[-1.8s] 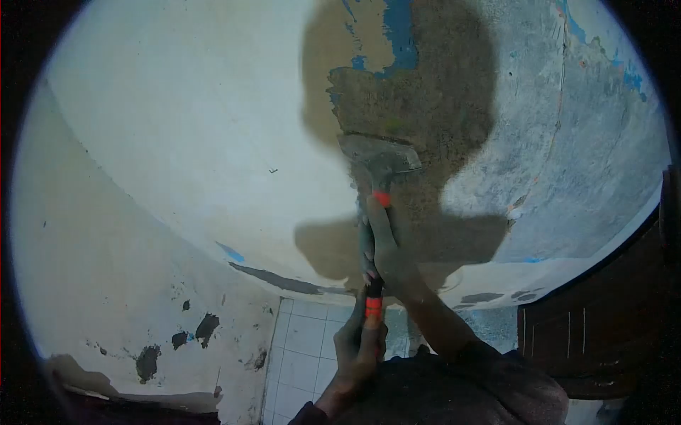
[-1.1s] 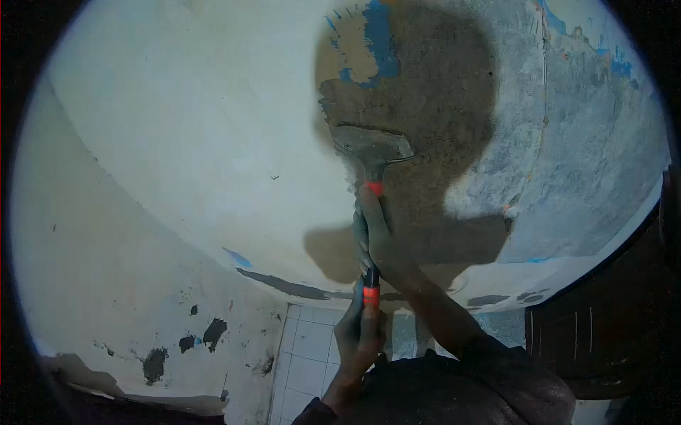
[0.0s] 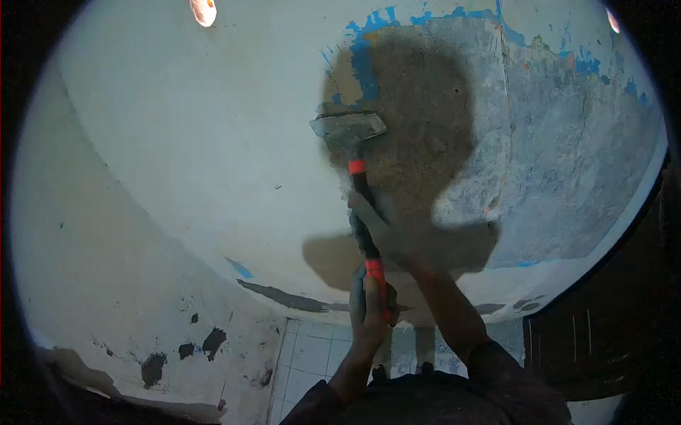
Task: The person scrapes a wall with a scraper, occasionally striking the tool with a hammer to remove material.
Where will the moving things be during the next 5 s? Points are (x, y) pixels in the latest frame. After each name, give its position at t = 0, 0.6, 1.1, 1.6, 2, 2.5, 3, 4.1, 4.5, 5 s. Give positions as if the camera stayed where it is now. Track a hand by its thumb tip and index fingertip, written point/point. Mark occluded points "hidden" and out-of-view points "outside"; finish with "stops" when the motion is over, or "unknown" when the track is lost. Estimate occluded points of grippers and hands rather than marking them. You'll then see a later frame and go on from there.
wide-blade scraper with black and orange handle: (359, 173) (372, 184) (391, 187) (403, 163) (402, 167) (401, 166) (398, 162) (389, 162) (396, 173) (392, 158)
left hand: (369, 280)/(385, 276) (375, 176)/(393, 192) (361, 180)/(392, 195) (377, 158)/(408, 183) (375, 157)/(406, 192) (371, 155)/(405, 188) (374, 158)/(404, 188) (367, 173)/(391, 206) (375, 179)/(402, 217) (378, 167)/(407, 203)
right hand: (352, 197)/(354, 219) (385, 259)/(383, 260) (401, 314)/(419, 293) (425, 306)/(444, 284) (423, 306)/(438, 284) (422, 303)/(438, 280) (405, 307)/(426, 282) (385, 290)/(378, 304) (394, 297)/(394, 310) (409, 289)/(407, 296)

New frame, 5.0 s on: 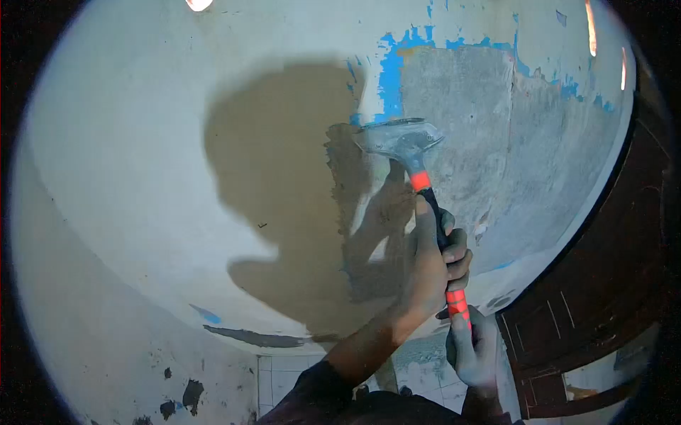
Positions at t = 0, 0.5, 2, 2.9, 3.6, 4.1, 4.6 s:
wide-blade scraper with black and orange handle: (422, 187) (428, 191) (429, 196) (445, 180) (434, 179) (409, 181) (396, 188)
left hand: (419, 198)/(447, 234) (419, 202)/(448, 238) (421, 203)/(449, 238) (439, 191)/(469, 224) (433, 200)/(462, 230) (406, 195)/(438, 229) (388, 204)/(419, 238)
right hand: (451, 317)/(444, 323) (440, 347)/(436, 341) (462, 315)/(452, 298) (487, 307)/(475, 287) (477, 309)/(466, 291) (450, 312)/(445, 290) (436, 321)/(432, 297)

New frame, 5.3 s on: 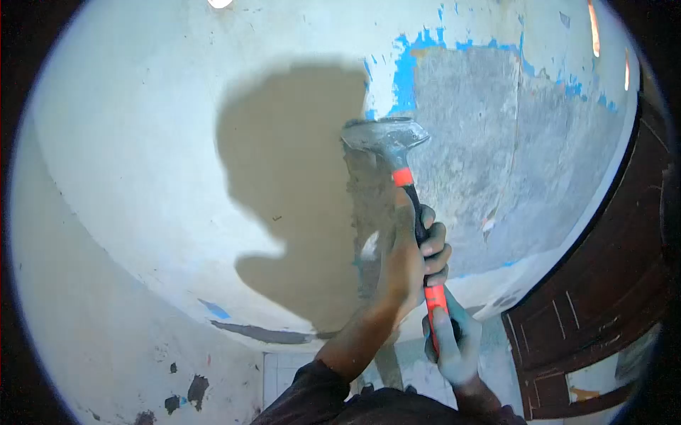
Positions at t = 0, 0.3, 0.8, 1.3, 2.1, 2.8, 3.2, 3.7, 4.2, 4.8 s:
wide-blade scraper with black and orange handle: (404, 182) (398, 183) (389, 180) (411, 188) (431, 184) (431, 180) (433, 175) (433, 176) (422, 189) (402, 189)
left hand: (397, 192)/(424, 228) (390, 198)/(419, 234) (381, 190)/(410, 227) (406, 198)/(431, 232) (426, 192)/(451, 226) (424, 189)/(450, 225) (428, 188)/(455, 224) (428, 189)/(455, 225) (419, 196)/(444, 228) (396, 189)/(422, 224)
right hand: (439, 312)/(431, 288) (431, 315)/(424, 290) (411, 310)/(407, 287) (434, 315)/(418, 302) (456, 306)/(442, 306) (459, 303)/(446, 297) (461, 304)/(448, 305) (459, 302)/(447, 292) (451, 309)/(443, 290) (423, 308)/(416, 298)

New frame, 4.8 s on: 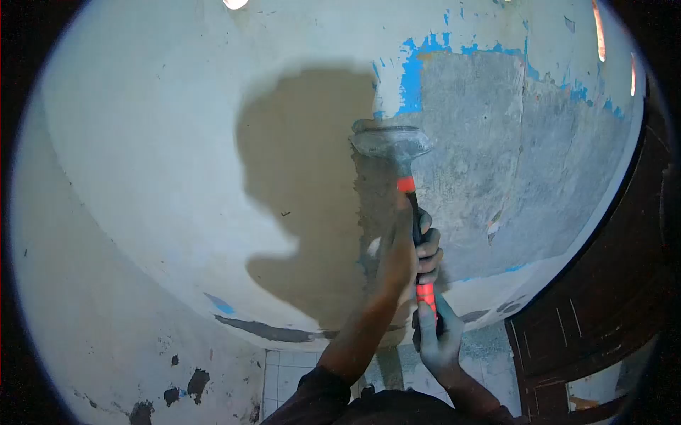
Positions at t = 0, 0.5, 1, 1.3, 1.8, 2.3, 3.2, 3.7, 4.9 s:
wide-blade scraper with black and orange handle: (406, 189) (412, 141) (409, 182) (415, 139) (408, 179) (418, 191) (426, 166) (428, 155) (453, 145)
left hand: (400, 188)/(425, 223) (398, 153)/(429, 195) (400, 196)/(427, 231) (407, 153)/(433, 191) (398, 185)/(424, 220) (411, 197)/(435, 232) (419, 174)/(447, 211) (423, 163)/(449, 199) (450, 159)/(465, 185)
right hand: (424, 307)/(418, 297) (425, 279)/(421, 265) (424, 308)/(422, 294) (431, 286)/(425, 270) (422, 300)/(415, 289) (431, 309)/(428, 292) (454, 295)/(445, 284) (450, 293)/(442, 273) (474, 276)/(461, 269)

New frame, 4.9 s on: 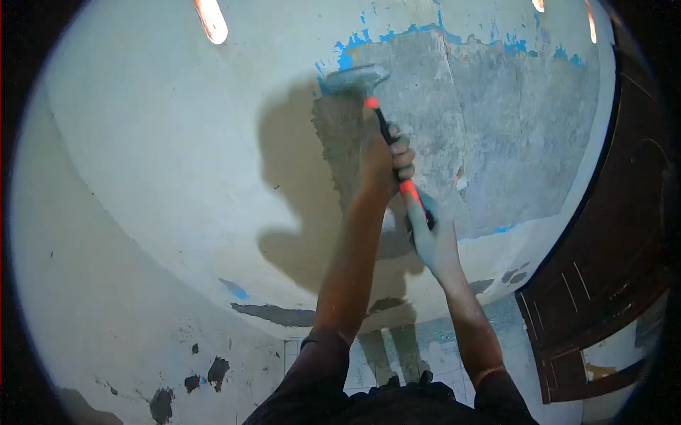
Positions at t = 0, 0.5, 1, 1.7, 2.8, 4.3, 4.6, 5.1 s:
wide-blade scraper with black and orange handle: (373, 107) (356, 90) (375, 129) (396, 177) (352, 185) (338, 152) (332, 138) (341, 162)
left hand: (376, 118)/(393, 136) (344, 92)/(377, 118) (366, 131)/(396, 156) (399, 189)/(418, 202) (367, 240)/(367, 238) (348, 251)/(333, 240) (345, 241)/(328, 230) (351, 250)/(334, 239)
right hand: (410, 202)/(405, 202) (393, 187)/(391, 187) (411, 218)/(404, 221) (423, 248)/(422, 254) (352, 205)/(347, 209) (337, 156)/(331, 166) (333, 142)/(326, 153) (341, 164)/(338, 177)

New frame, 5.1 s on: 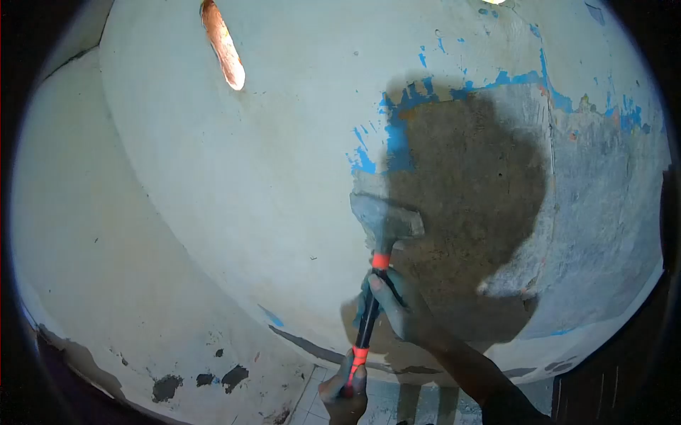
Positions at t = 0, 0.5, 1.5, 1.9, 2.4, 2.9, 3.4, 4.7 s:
wide-blade scraper with black and orange handle: (380, 265) (369, 245) (391, 257) (400, 249) (398, 221) (419, 248) (428, 246) (421, 235)
left hand: (363, 364)/(349, 347) (343, 360)/(331, 342) (358, 360)/(347, 340) (376, 362)/(364, 344) (377, 357)/(363, 337) (396, 369)/(382, 343) (409, 375)/(404, 361) (409, 378)/(396, 350)
right hand: (372, 278)/(366, 290) (363, 260)/(353, 276) (386, 268)/(374, 284) (392, 273)/(384, 285) (396, 243)/(387, 263) (412, 271)/(401, 285) (420, 294)/(409, 319) (403, 285)/(402, 313)

